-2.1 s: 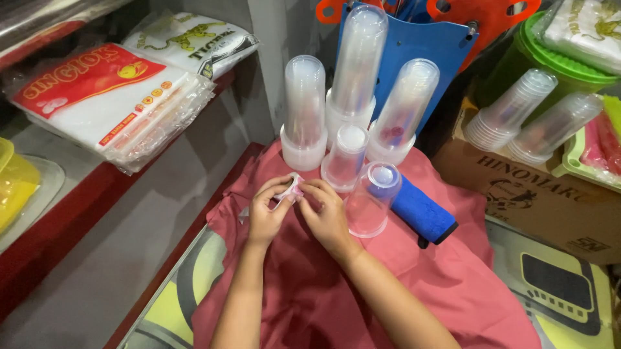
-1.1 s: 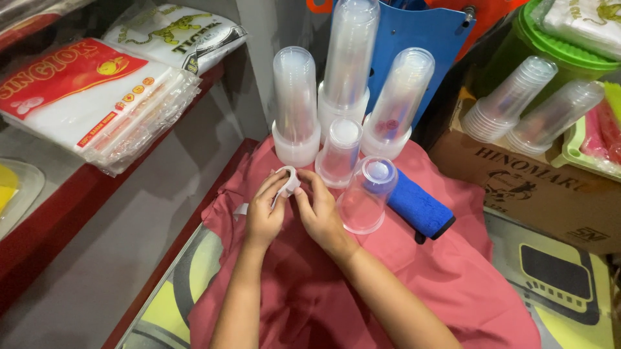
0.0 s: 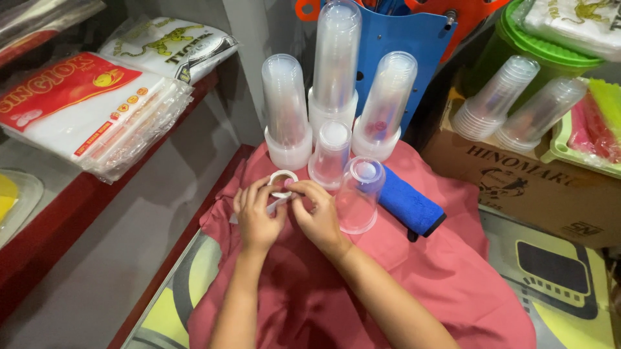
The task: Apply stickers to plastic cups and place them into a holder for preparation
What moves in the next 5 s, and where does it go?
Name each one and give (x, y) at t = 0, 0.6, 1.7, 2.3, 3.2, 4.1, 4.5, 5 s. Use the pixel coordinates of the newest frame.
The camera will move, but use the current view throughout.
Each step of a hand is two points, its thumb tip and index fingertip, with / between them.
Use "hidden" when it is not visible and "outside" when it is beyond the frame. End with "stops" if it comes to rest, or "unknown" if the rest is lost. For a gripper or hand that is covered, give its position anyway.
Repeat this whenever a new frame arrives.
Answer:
white sticker roll: (282, 183) (286, 184) (288, 198) stops
round pink sticker: (288, 182) hidden (412, 134) (388, 193) (367, 205) (362, 209) stops
clear plastic cup: (360, 195) (360, 195) (369, 189) (346, 202) (345, 186) (347, 190) stops
left hand: (283, 207)/(279, 191) (239, 191)/(240, 169) (367, 226)/(348, 187) (310, 195)/(286, 168) (338, 213)/(317, 174) (344, 222)/(324, 187) (345, 224)/(321, 189) (353, 228)/(320, 187)
right hand: (292, 193)/(285, 187) (297, 198)/(284, 187) (363, 175)/(416, 135) (381, 228)/(408, 194) (377, 223)/(397, 196) (371, 215)/(387, 211) (371, 212)/(390, 212) (367, 209)/(383, 211)

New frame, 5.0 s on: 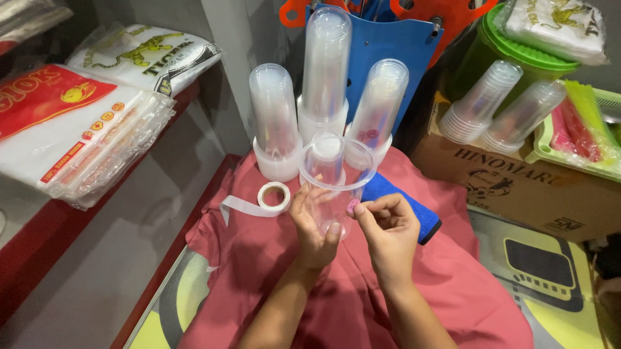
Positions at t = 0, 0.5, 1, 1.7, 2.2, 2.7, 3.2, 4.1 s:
round pink sticker: (353, 207) (353, 208) (353, 208) (355, 208) (352, 207) (348, 206) (346, 204) (347, 188)
clear plastic cup: (335, 188) (335, 188) (335, 189) (338, 189) (336, 189) (351, 196) (340, 192) (342, 202)
left hand: (341, 225)/(307, 186) (341, 225)/(306, 189) (345, 226)/(308, 191) (343, 228)/(309, 191) (338, 227)/(307, 190) (341, 229)/(323, 184) (333, 219)/(314, 185) (314, 223)/(294, 169)
right hand: (354, 205)/(370, 206) (354, 204)/(369, 207) (354, 203)/(368, 206) (357, 203)/(370, 207) (354, 205)/(373, 216) (356, 203)/(388, 179) (334, 249)/(359, 187) (345, 276)/(375, 188)

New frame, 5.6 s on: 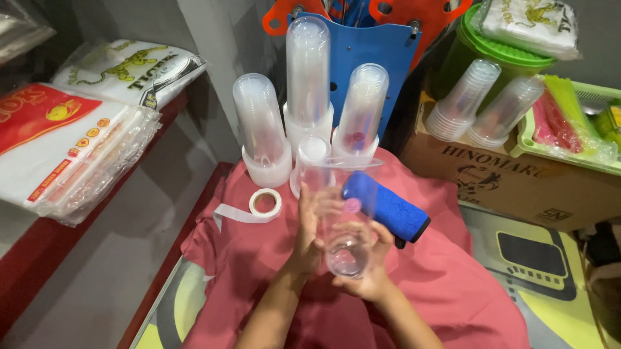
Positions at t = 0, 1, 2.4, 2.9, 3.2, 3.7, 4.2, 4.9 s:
round pink sticker: (352, 206) (405, 91) (370, 139) (370, 139) hidden hidden hidden hidden
clear plastic cup: (345, 215) (451, 82) (376, 109) (370, 104) stops
clear plastic cup: (260, 117) (260, 117) (260, 117) (260, 117) (260, 117) (260, 117) (262, 118) (297, 38)
left hand: (317, 245)/(302, 183) (292, 218)/(283, 189) (294, 217)/(290, 191) (297, 212)/(289, 191) (300, 202)/(290, 190) (290, 169)/(238, 137) (292, 172)/(257, 136) (288, 174)/(254, 143)
right hand: (335, 284)/(369, 228) (491, 98)/(523, 40) (378, 97)/(372, 65) (337, 90)/(338, 50) (312, 79)/(323, 48) (260, 100)/(264, 70) (253, 110)/(257, 71) (344, 12)/outside

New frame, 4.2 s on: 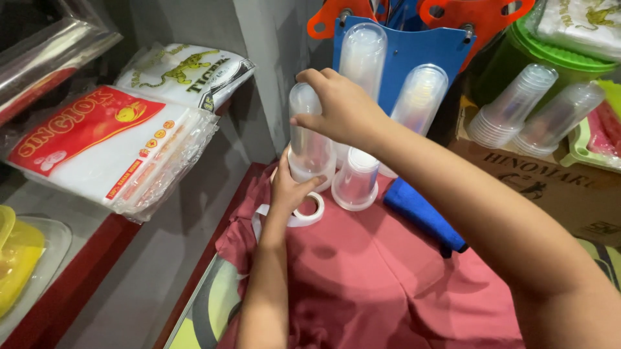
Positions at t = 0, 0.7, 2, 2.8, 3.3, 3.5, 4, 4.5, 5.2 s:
clear plastic cup: (310, 131) (365, 54) (378, 206) (373, 207) (375, 209) (381, 209) (381, 210) (390, 204) (389, 209)
folded blue cloth: (424, 217) (424, 217) (425, 220) (398, 218) (437, 236) (433, 240) (429, 223) (418, 214) (408, 213)
left hand: (325, 181)/(290, 143) (321, 183)/(287, 150) (389, 260)/(369, 176) (377, 242)/(360, 190) (377, 249)/(372, 192) (380, 251)/(375, 192) (387, 248)/(366, 189) (392, 244)/(364, 187) (383, 245)/(358, 196)
right hand: (295, 119)/(300, 79) (413, 23)/outside (394, 230)/(395, 213) (423, 231)/(425, 193) (452, 235)/(440, 201) (442, 241)/(430, 207) (459, 231)/(460, 191) (435, 229)/(436, 189) (425, 224)/(429, 197)

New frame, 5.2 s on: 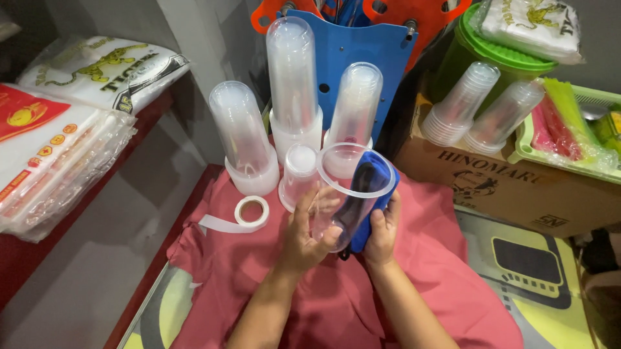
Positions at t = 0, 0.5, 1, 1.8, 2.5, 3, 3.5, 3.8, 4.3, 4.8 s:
clear plastic cup: (347, 197) (327, 192) (323, 187) (326, 190) (335, 200) (331, 190) stops
folded blue cloth: (370, 201) (358, 195) (354, 192) (357, 193) stops
left hand: (338, 230)/(315, 184) (335, 237)/(307, 177) (318, 215)/(296, 173) (320, 218)/(300, 172) (326, 235)/(316, 181) (305, 210)/(304, 177) (328, 223)/(288, 179) (324, 229)/(307, 178) (332, 225)/(309, 180) (344, 238)/(307, 179)
right hand: (383, 211)/(388, 185) (362, 220)/(383, 193) (358, 213)/(378, 187) (360, 214)/(373, 186) (364, 217)/(370, 187) (358, 217)/(377, 184) (356, 218)/(375, 186) (356, 216)/(379, 185) (357, 217)/(378, 186) (364, 218)/(380, 184)

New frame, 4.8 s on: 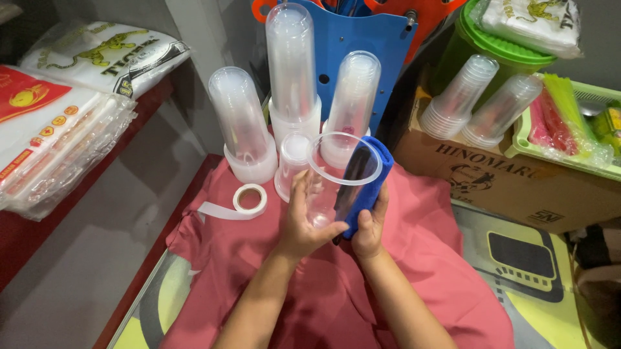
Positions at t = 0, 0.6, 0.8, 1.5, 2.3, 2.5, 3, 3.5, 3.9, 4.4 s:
clear plastic cup: (338, 181) (319, 183) (319, 181) (299, 187) (297, 191) (299, 189) (294, 186) (301, 193) (307, 195) (312, 204)
folded blue cloth: (365, 185) (351, 189) (351, 187) (336, 180) (339, 182) (334, 182) (324, 185) (328, 187) (345, 194) (347, 200)
left hand: (348, 230)/(311, 171) (320, 215)/(291, 167) (314, 211)/(292, 166) (321, 227)/(278, 171) (300, 224)/(278, 172) (302, 219)/(271, 174) (287, 217)/(274, 174) (315, 244)/(268, 189) (317, 243)/(286, 190) (333, 246)/(296, 192)
right hand: (367, 211)/(384, 177) (354, 212)/(371, 179) (351, 212)/(363, 181) (340, 197)/(351, 169) (351, 195)/(354, 166) (344, 196)/(348, 167) (309, 217)/(330, 164) (315, 239)/(343, 171) (310, 243)/(351, 188) (343, 236)/(354, 200)

